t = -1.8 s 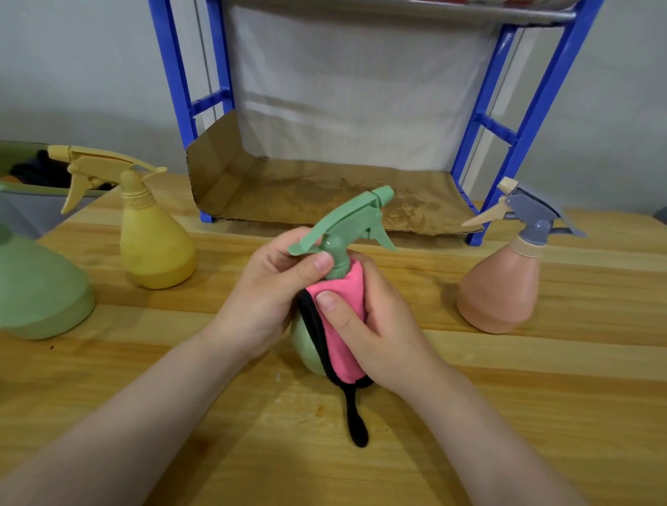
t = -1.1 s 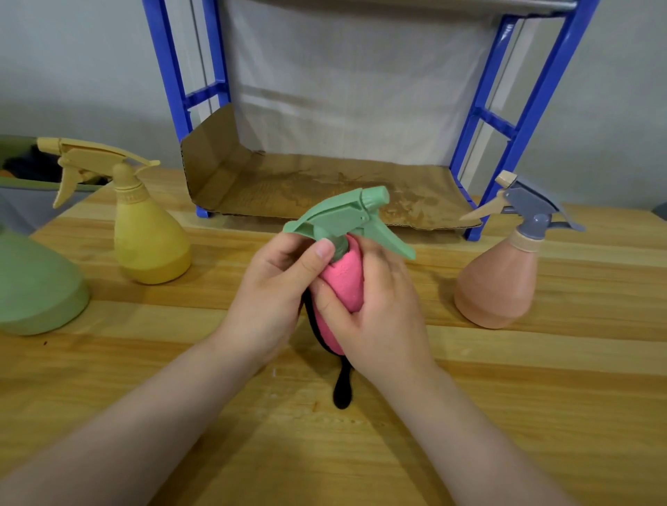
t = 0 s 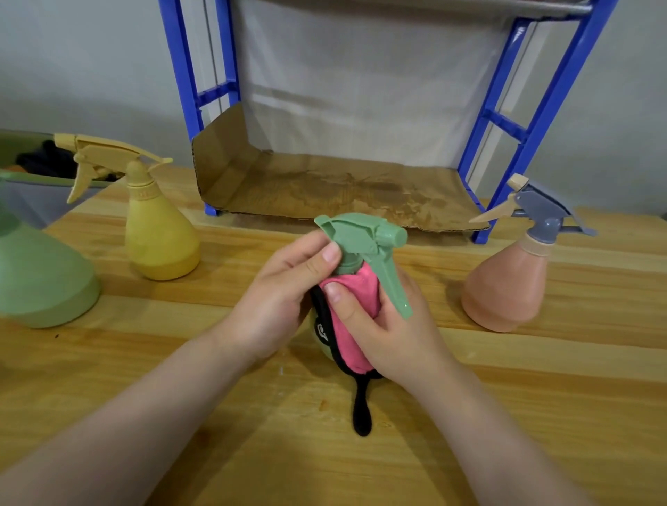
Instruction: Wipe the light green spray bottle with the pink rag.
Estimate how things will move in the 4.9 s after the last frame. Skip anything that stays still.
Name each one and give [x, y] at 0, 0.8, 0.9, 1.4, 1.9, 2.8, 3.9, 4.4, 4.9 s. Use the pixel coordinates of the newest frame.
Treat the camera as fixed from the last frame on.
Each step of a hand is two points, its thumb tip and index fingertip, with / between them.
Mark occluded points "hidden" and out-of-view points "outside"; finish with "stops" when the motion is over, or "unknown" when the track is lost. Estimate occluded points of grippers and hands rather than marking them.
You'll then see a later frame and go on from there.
light green spray bottle with black round sticker: [346, 273] [326, 248] [318, 241] [304, 231] [344, 280] [329, 252] [320, 261] [342, 275] [339, 283]
pink rag with black trim: [352, 315] [346, 300] [347, 296] [350, 297] [353, 320] [341, 303] [362, 289] [381, 293] [384, 293]
left hand: [336, 246]/[364, 232] [304, 216]/[326, 203] [284, 206]/[310, 191] [255, 189]/[279, 179] [351, 250]/[366, 232] [300, 214]/[323, 208] [330, 226]/[343, 210] [363, 278]/[382, 277] [370, 284]/[374, 275]
right hand: [331, 281]/[328, 252] [323, 283]/[357, 227] [326, 284]/[357, 223] [343, 274]/[355, 222] [329, 286]/[335, 251] [318, 279]/[346, 233] [374, 252]/[364, 220] [350, 282]/[372, 210] [361, 255]/[392, 265]

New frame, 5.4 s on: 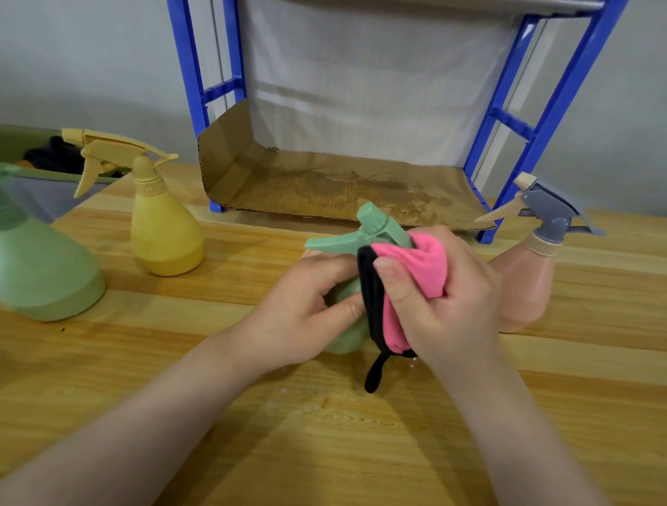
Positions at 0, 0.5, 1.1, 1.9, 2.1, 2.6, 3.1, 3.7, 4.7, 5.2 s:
light green spray bottle with black round sticker: [347, 290] [351, 287] [358, 265] [353, 346] [346, 333] [299, 234] [320, 262] [324, 262] [313, 252] [326, 261]
pink rag with black trim: [399, 290] [393, 296] [397, 300] [440, 309] [420, 295] [434, 265] [383, 294] [392, 288] [397, 295] [381, 302]
left hand: [383, 282]/[398, 269] [379, 279]/[394, 256] [367, 262]/[369, 240] [378, 304]/[396, 284] [363, 289]/[386, 273] [337, 230]/[329, 206] [347, 257]/[350, 243] [352, 260]/[342, 237] [351, 248]/[332, 227] [353, 260]/[354, 229]
right hand: [387, 247]/[392, 252] [376, 263]/[392, 245] [403, 220]/[381, 213] [406, 237]/[380, 223] [411, 220]/[393, 216] [453, 227]/[459, 190] [356, 266]/[375, 234] [384, 250]/[395, 237] [426, 229]/[400, 230] [369, 252]/[389, 229]

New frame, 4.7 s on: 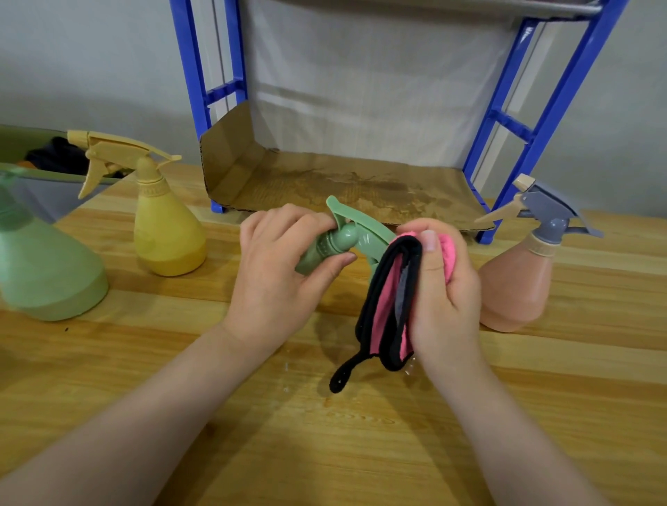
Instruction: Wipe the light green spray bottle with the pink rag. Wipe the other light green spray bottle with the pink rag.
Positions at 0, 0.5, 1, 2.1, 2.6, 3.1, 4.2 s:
light green spray bottle with black round sticker: [317, 252] [331, 263] [326, 262] [346, 275] [411, 242] [452, 243] [439, 244]
pink rag with black trim: [398, 295] [383, 302] [386, 317] [409, 279] [512, 304] [526, 305] [276, 337]
left hand: [353, 249]/[334, 228] [354, 261]/[356, 230] [354, 250]/[350, 227] [357, 239]/[346, 219] [426, 213]/[411, 197] [462, 217]/[458, 198] outside
right hand: [426, 231]/[401, 231] [370, 253]/[390, 230] [366, 246]/[358, 267] [396, 244]/[421, 266] [495, 266]/[507, 261] [518, 277]/[533, 254] [264, 288]/[285, 264]

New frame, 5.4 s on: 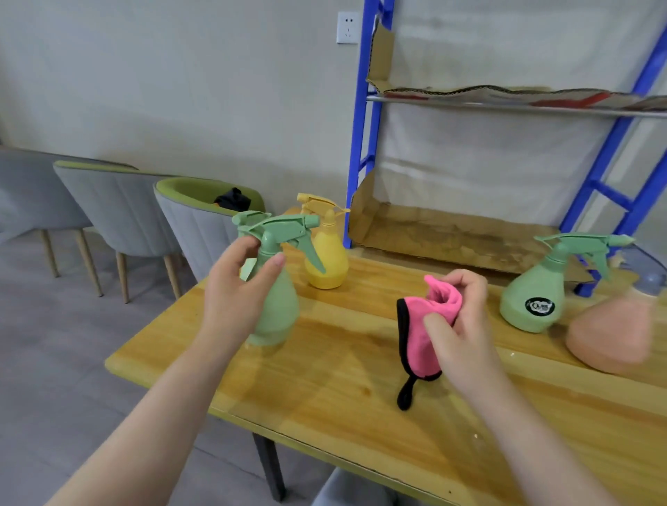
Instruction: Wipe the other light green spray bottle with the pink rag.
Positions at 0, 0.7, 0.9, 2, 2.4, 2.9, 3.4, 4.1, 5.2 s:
pink rag with black trim: [424, 328] [472, 317] [471, 314] [452, 313] [451, 313] [454, 317] [455, 328] [455, 315] [464, 326]
light green spray bottle: [271, 287] [457, 286] [453, 283] [452, 276] [439, 273] [440, 276] [460, 302] [450, 273] [449, 309]
left hand: [281, 253]/[276, 249] [462, 266]/[466, 251] [455, 263]/[458, 250] [453, 261]/[456, 253] [423, 248]/[435, 246] [428, 240]/[431, 242] [466, 275]/[481, 277] [439, 247]/[452, 237] [464, 271]/[463, 271]
right hand: [416, 304]/[435, 284] [466, 300]/[480, 279] [459, 293]/[475, 271] [441, 295]/[449, 265] [441, 299]/[453, 262] [454, 292]/[457, 263] [454, 289]/[445, 280] [451, 294]/[458, 265] [451, 298]/[442, 280]

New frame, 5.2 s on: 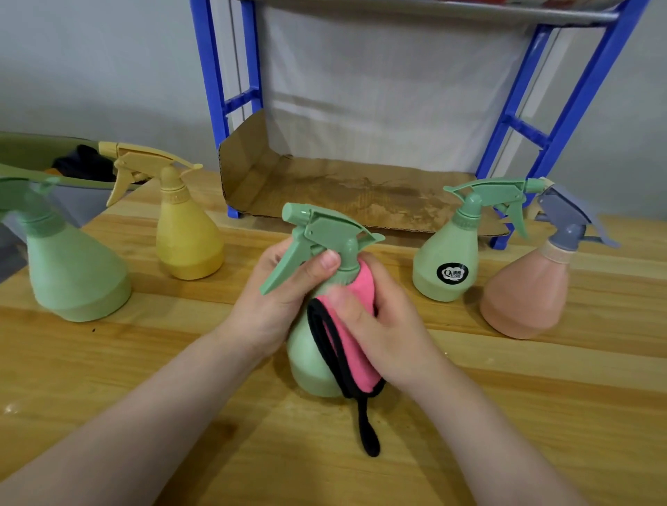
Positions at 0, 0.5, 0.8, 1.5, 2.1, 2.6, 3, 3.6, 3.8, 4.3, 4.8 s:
pink rag with black trim: [347, 329] [344, 327] [342, 323] [353, 311] [342, 309] [354, 319] [351, 313] [345, 312] [344, 312] [361, 311] [346, 306]
light green spray bottle: [323, 308] [306, 287] [298, 276] [318, 245] [332, 257] [354, 276] [350, 273] [306, 265] [309, 270] [360, 280] [328, 261]
left hand: [341, 249]/[350, 244] [301, 224]/[320, 218] [278, 207]/[306, 211] [276, 195]/[305, 196] [331, 237]/[331, 219] [357, 273]/[367, 253] [358, 273]/[363, 249] [283, 204]/[290, 207] [299, 212]/[302, 216] [349, 265]/[369, 251] [309, 220]/[327, 206]
right hand: [324, 293]/[321, 262] [314, 312]/[315, 270] [319, 311]/[316, 266] [323, 303]/[345, 245] [304, 313]/[355, 233] [324, 301]/[345, 256] [317, 299]/[345, 255] [309, 315]/[347, 238] [302, 324]/[337, 239] [329, 286]/[355, 259] [310, 305]/[347, 242]

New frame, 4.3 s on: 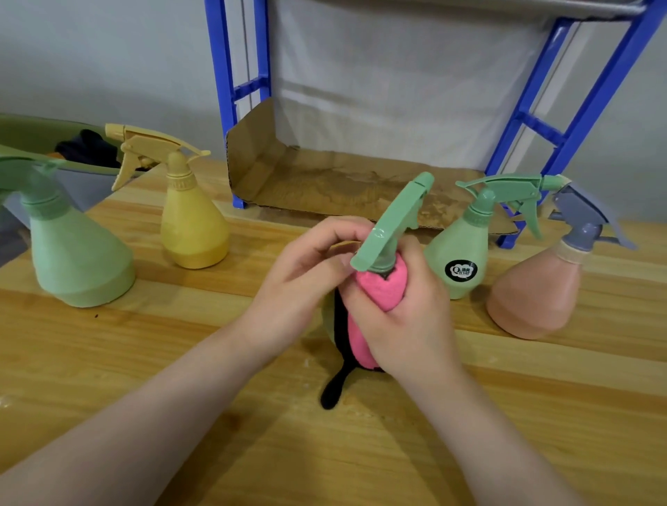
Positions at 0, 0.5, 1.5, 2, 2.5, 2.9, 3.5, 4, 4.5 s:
pink rag with black trim: [370, 305] [354, 299] [362, 329] [357, 320] [338, 328] [366, 309] [366, 308] [382, 293] [429, 271]
light green spray bottle: [370, 273] [338, 253] [352, 295] [320, 271] [284, 245] [310, 236] [325, 277] [340, 262] [358, 327]
left hand: [359, 258]/[380, 244] [320, 210]/[338, 197] [365, 250]/[386, 270] [287, 198]/[331, 200] [222, 160]/[258, 167] [254, 171]/[312, 180] [338, 237]/[327, 222] [339, 219]/[358, 216] [390, 284]/[385, 294]
right hand: [339, 278]/[365, 251] [318, 297]/[357, 235] [321, 303]/[326, 260] [323, 309]/[334, 247] [302, 335]/[328, 242] [340, 290]/[357, 243] [341, 277]/[350, 241] [374, 256]/[381, 223] [415, 235]/[429, 198]

